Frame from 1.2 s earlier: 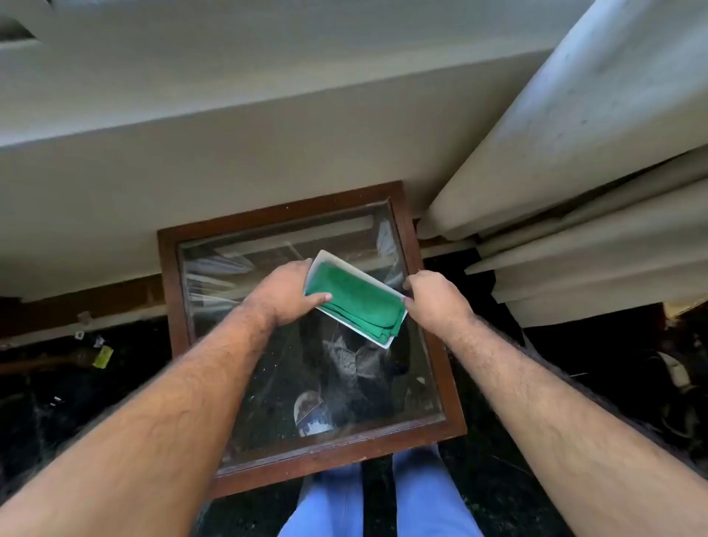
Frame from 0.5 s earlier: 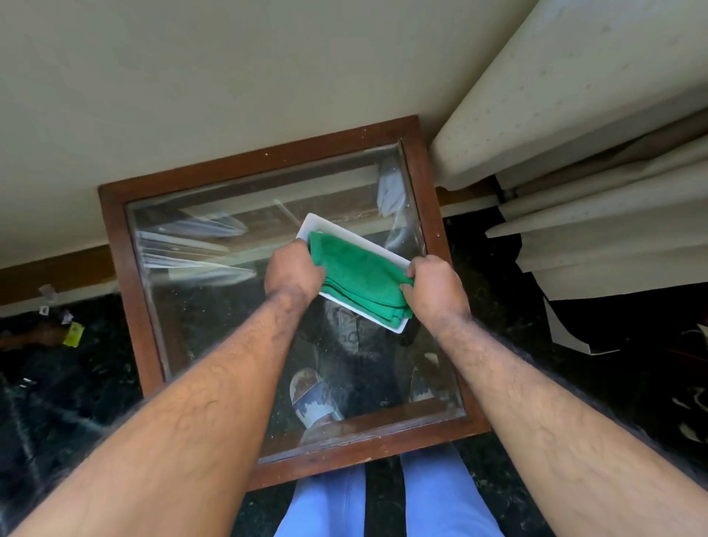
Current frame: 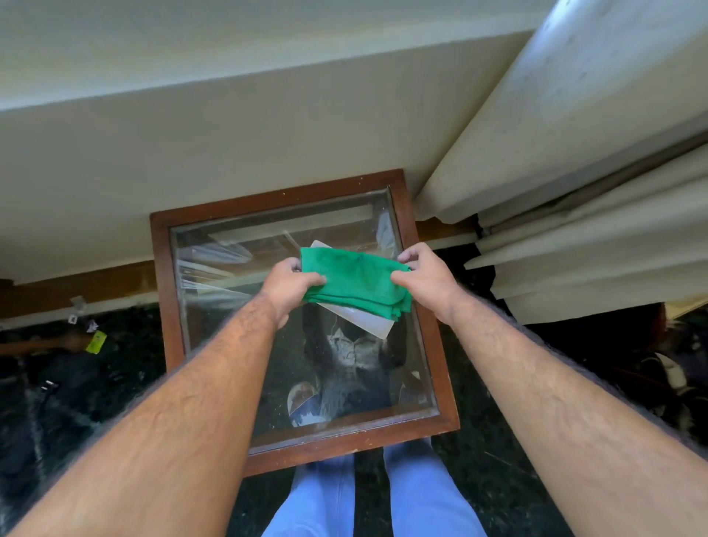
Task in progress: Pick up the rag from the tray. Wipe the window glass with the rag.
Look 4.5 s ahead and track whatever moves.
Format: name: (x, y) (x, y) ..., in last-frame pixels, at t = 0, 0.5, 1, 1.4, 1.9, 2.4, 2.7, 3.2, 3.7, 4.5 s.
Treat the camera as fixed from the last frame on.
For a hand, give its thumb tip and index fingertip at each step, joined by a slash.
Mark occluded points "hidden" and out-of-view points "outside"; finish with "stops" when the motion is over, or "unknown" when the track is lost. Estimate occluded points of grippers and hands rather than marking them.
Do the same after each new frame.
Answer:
green folded rag: (355, 281) (381, 165) hidden hidden hidden hidden hidden hidden hidden hidden
left hand: (323, 279)/(318, 272) (306, 167)/(307, 131) unknown
right hand: (390, 275)/(395, 263) (447, 158)/(448, 151) unknown

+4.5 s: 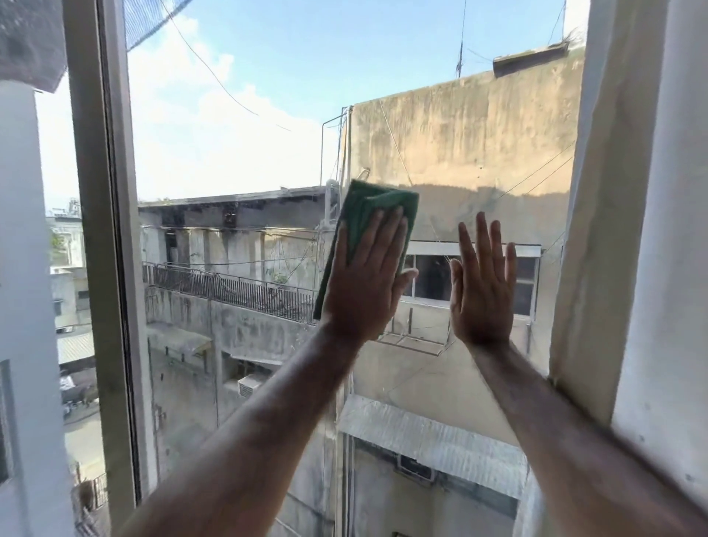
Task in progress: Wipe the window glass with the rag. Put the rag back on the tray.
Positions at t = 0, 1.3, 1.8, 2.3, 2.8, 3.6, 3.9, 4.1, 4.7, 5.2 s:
green folded rag: (367, 255) (394, 270) (195, 246) (336, 294) (316, 321) (329, 305) (292, 317) (286, 361) outside outside
left hand: (414, 268)/(397, 221) (434, 279)/(423, 235) (223, 227)/(177, 209) (373, 305)/(363, 263) (310, 265)/(313, 244) (294, 252)/(281, 239) (225, 277)/(213, 274) (212, 340)/(201, 342) outside outside
right hand: (462, 256)/(470, 220) (466, 257)/(474, 220) (466, 258)/(474, 222) (465, 258)/(473, 221) (463, 260)/(471, 222) (338, 362)/(350, 318) (349, 346)/(350, 332) (351, 368)/(347, 355) outside outside

